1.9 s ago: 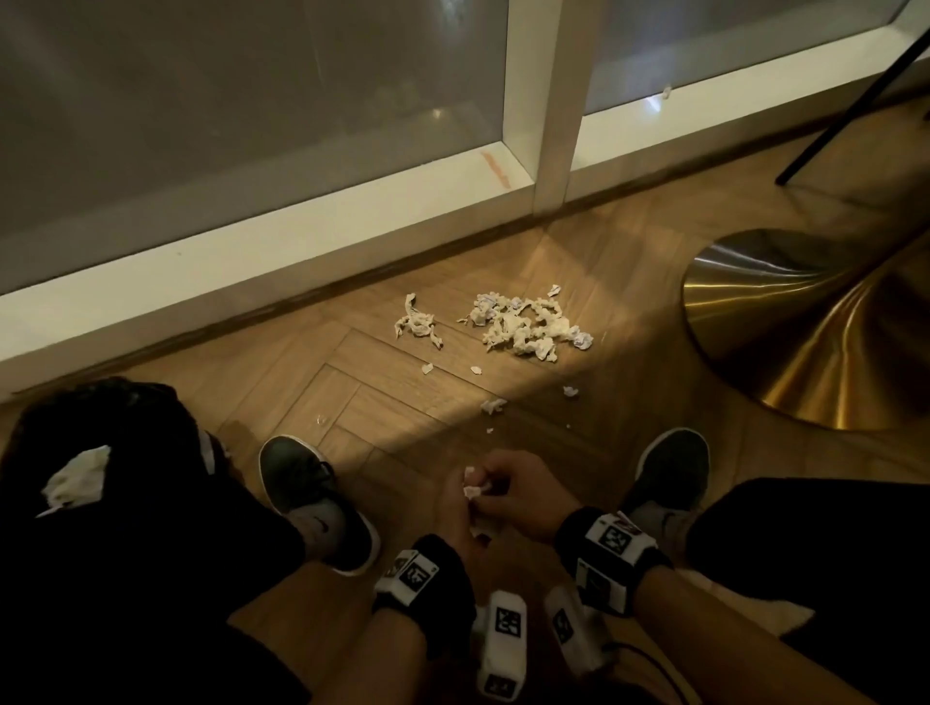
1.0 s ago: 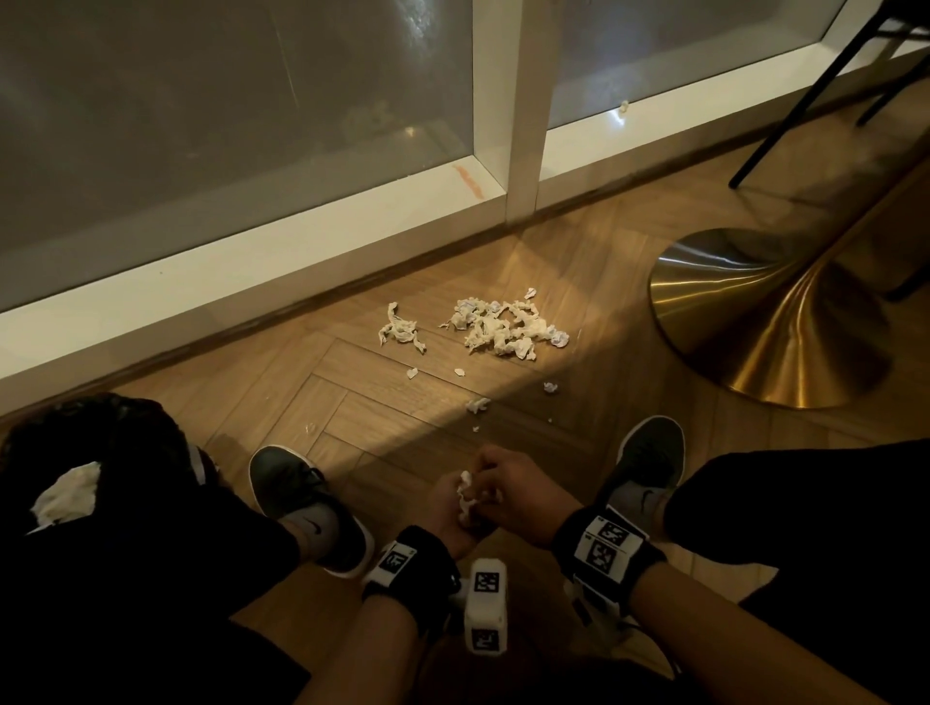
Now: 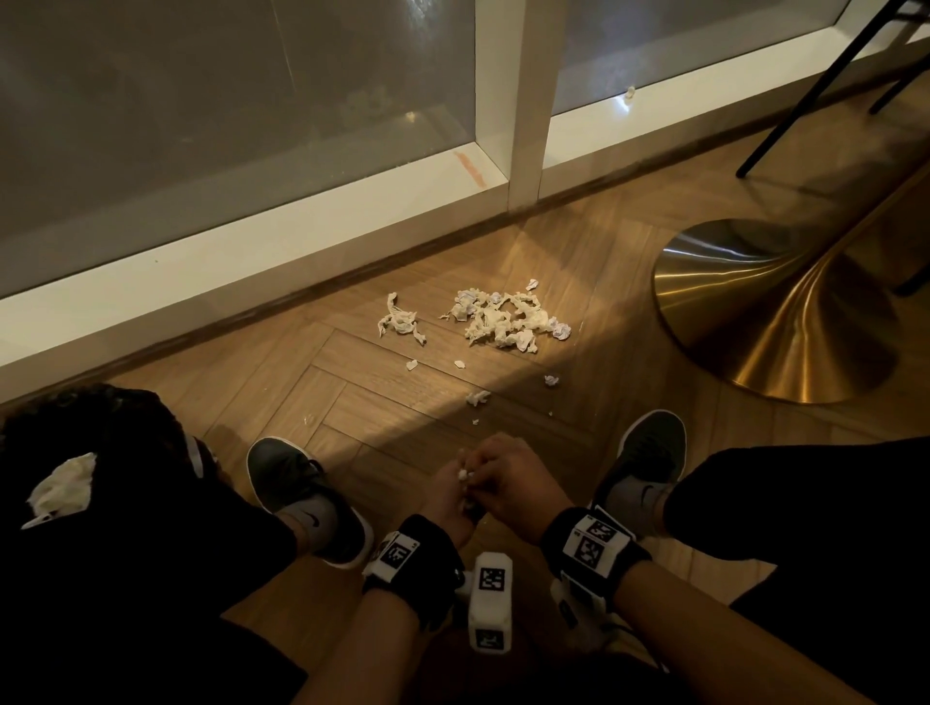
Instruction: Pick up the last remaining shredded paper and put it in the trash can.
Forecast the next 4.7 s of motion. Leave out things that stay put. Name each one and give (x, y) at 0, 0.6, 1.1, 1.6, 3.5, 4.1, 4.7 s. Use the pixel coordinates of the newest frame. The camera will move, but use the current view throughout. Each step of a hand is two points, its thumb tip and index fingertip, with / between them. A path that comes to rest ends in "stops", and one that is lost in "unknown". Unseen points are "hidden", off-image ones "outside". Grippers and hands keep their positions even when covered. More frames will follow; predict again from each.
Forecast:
small wad of shredded white paper: (465, 480) (468, 481) (466, 477) (485, 469) hidden hidden hidden
left hand: (461, 464)/(482, 466) (468, 455)/(500, 464) (471, 459)/(484, 464) (511, 446)/(517, 477) (109, 393)/(117, 406) (327, 341)/(331, 351) (433, 338)/(438, 339)
right hand: (466, 493)/(462, 492) (466, 495)/(464, 494) (464, 492)/(463, 480) (495, 492)/(497, 454) (506, 523)/(529, 508) (531, 453)/(526, 453) (539, 382)/(548, 351)

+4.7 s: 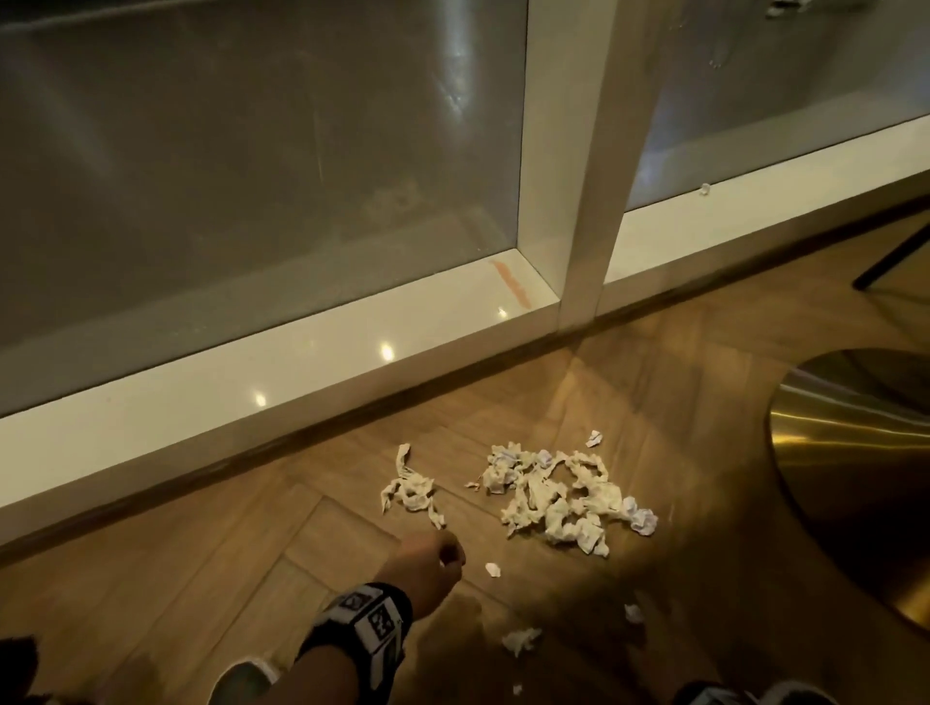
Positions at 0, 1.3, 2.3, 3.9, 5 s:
large clump of shredded white paper: (559, 506) (543, 541) outside outside outside
left hand: (457, 559)/(464, 561) (557, 544)/(551, 535) outside outside outside
right hand: (621, 632)/(631, 569) (597, 500)/(600, 487) outside outside outside

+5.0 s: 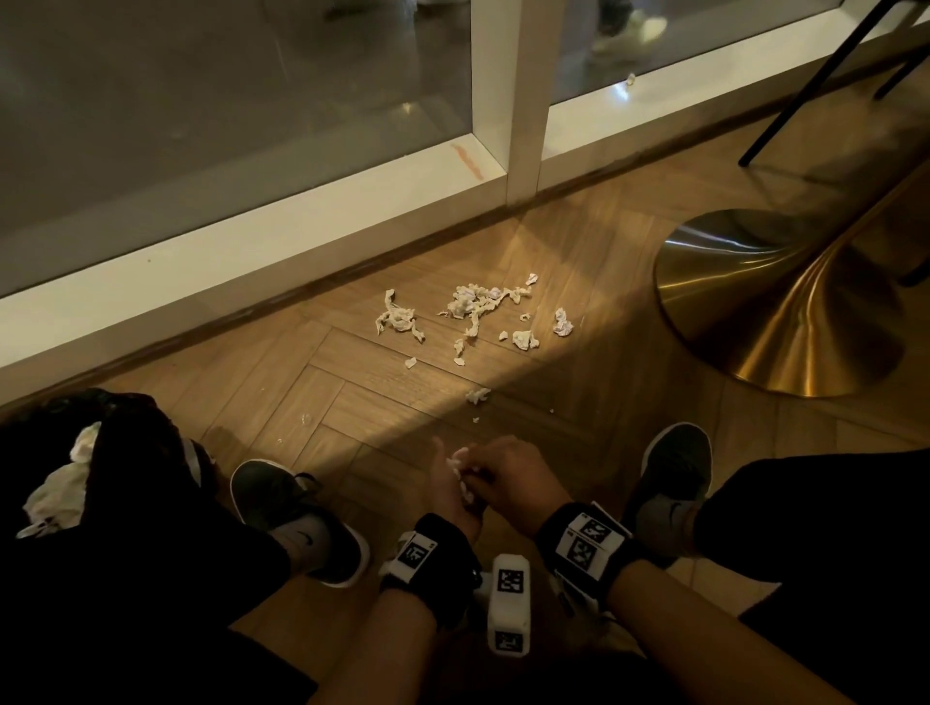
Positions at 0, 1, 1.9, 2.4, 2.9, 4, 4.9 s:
large clump of shredded white paper: (462, 475) (469, 479) (476, 486) (473, 474) (477, 473) (476, 500) (450, 446)
left hand: (439, 437)/(483, 451) (465, 443)/(487, 468) (480, 458)/(496, 460) (478, 455)/(490, 463) (481, 458)/(497, 458) (505, 464)/(515, 488) (467, 426)/(470, 465)
right hand: (464, 473)/(452, 465) (468, 504)/(472, 499) (471, 486)/(477, 482) (467, 484)/(478, 463) (475, 485)/(474, 462) (476, 492)/(478, 440) (471, 472)/(461, 420)

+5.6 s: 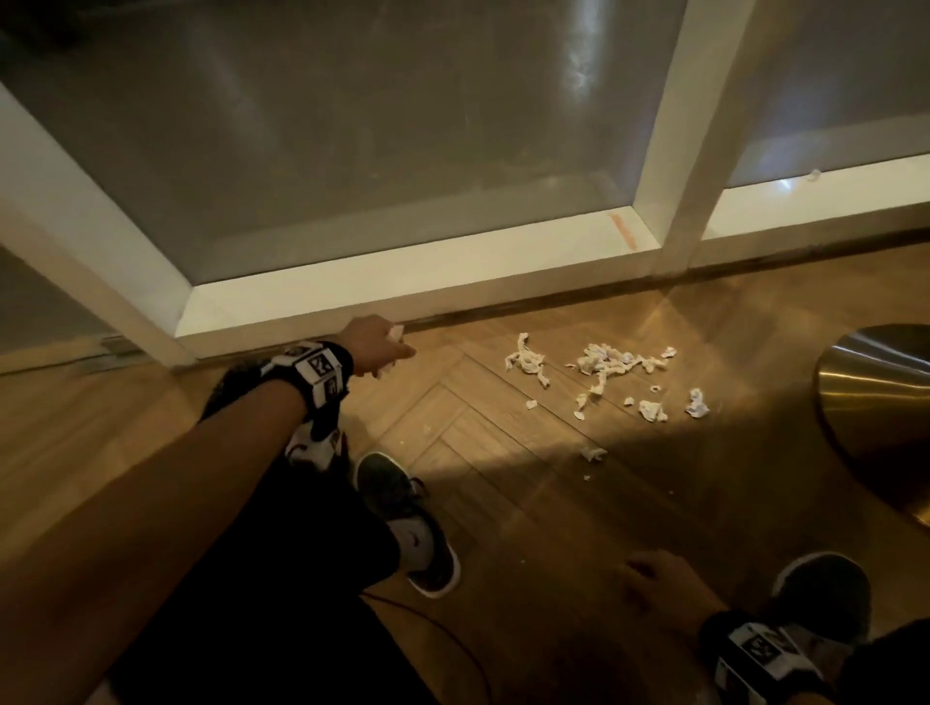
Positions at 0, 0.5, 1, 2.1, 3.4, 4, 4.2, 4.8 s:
bunch of twisted white paper shreds: (604, 360) (604, 360) (604, 360) (594, 357) (579, 441) (573, 539) (576, 553) (568, 548)

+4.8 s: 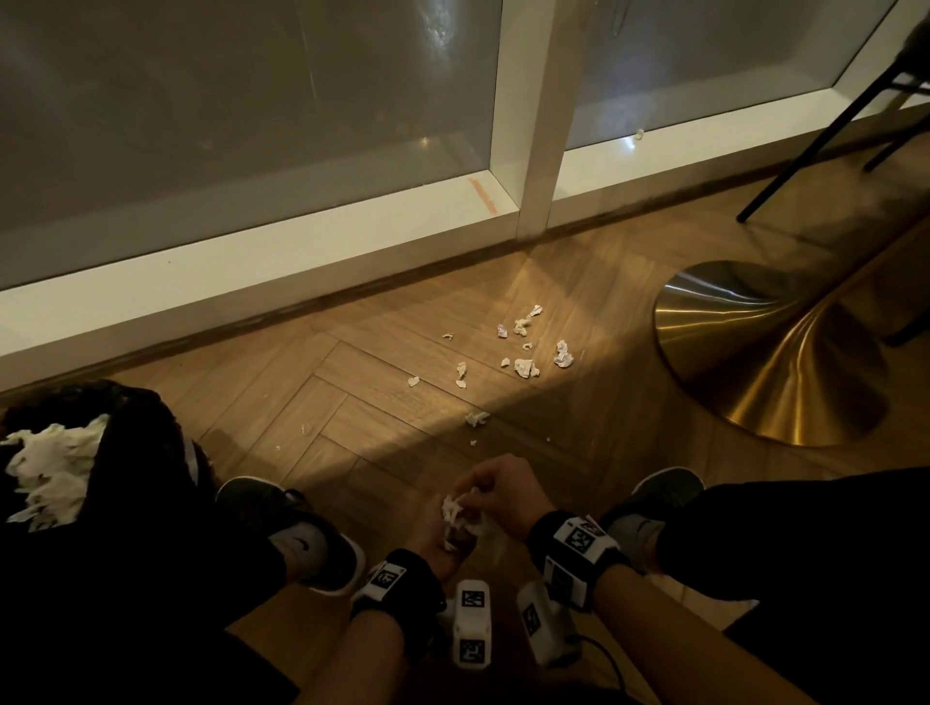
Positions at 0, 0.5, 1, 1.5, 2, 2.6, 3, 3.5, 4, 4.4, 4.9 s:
bunch of twisted white paper shreds: (455, 520) (452, 515) (476, 506) (491, 522) (482, 511) (438, 491) (444, 486) (443, 493) (450, 489) (450, 489) (443, 484)
right hand: (460, 499)/(452, 494) (470, 501)/(447, 482) (496, 457)/(477, 444) (499, 474)/(473, 458) (487, 465)/(466, 459) (451, 513)/(438, 493) (450, 501)/(438, 505) (444, 512)/(435, 504) (457, 501)/(453, 503) (450, 512)/(445, 513) (443, 498)/(434, 497)

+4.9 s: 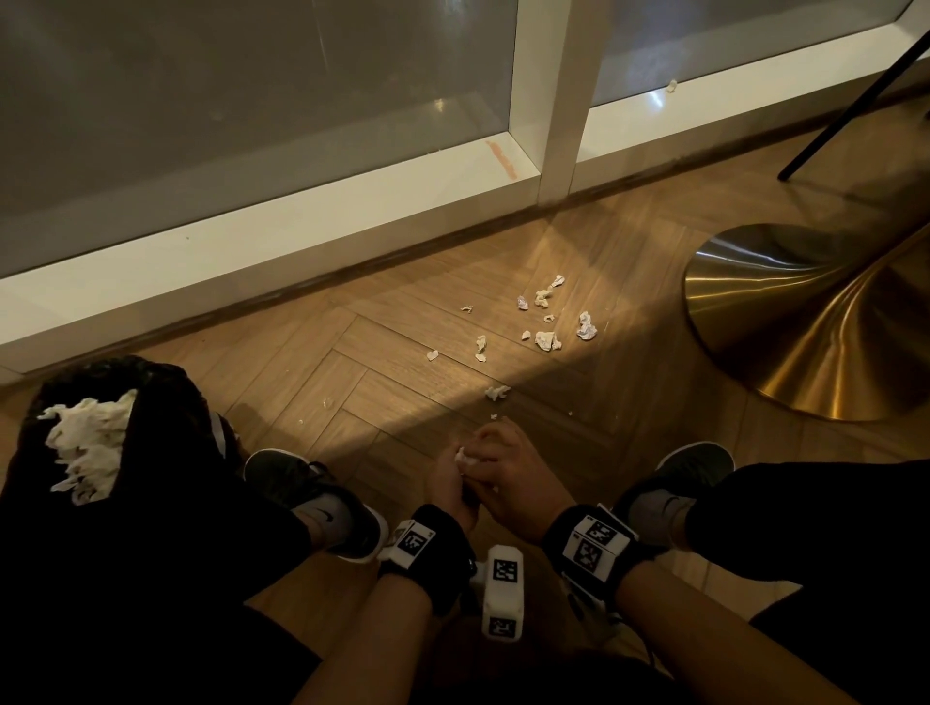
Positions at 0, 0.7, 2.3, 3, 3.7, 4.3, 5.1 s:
bunch of twisted white paper shreds: (464, 459) (498, 462) (84, 418) hidden hidden hidden hidden
handful of small white paper scraps: (548, 340) (548, 340) (548, 340) (548, 340) (548, 340) (541, 342) (477, 384)
left hand: (461, 442)/(488, 444) (507, 442)/(508, 470) (73, 412)/(84, 432) (396, 378)/(399, 393) (438, 360)/(436, 350) (489, 357)/(489, 344) (482, 379)/(491, 376)
right hand: (464, 473)/(455, 472) (491, 472)/(496, 441) (537, 529)/(541, 525) (535, 477)/(532, 482) (493, 392)/(487, 391) (535, 345)/(538, 339) (475, 375)/(477, 373)

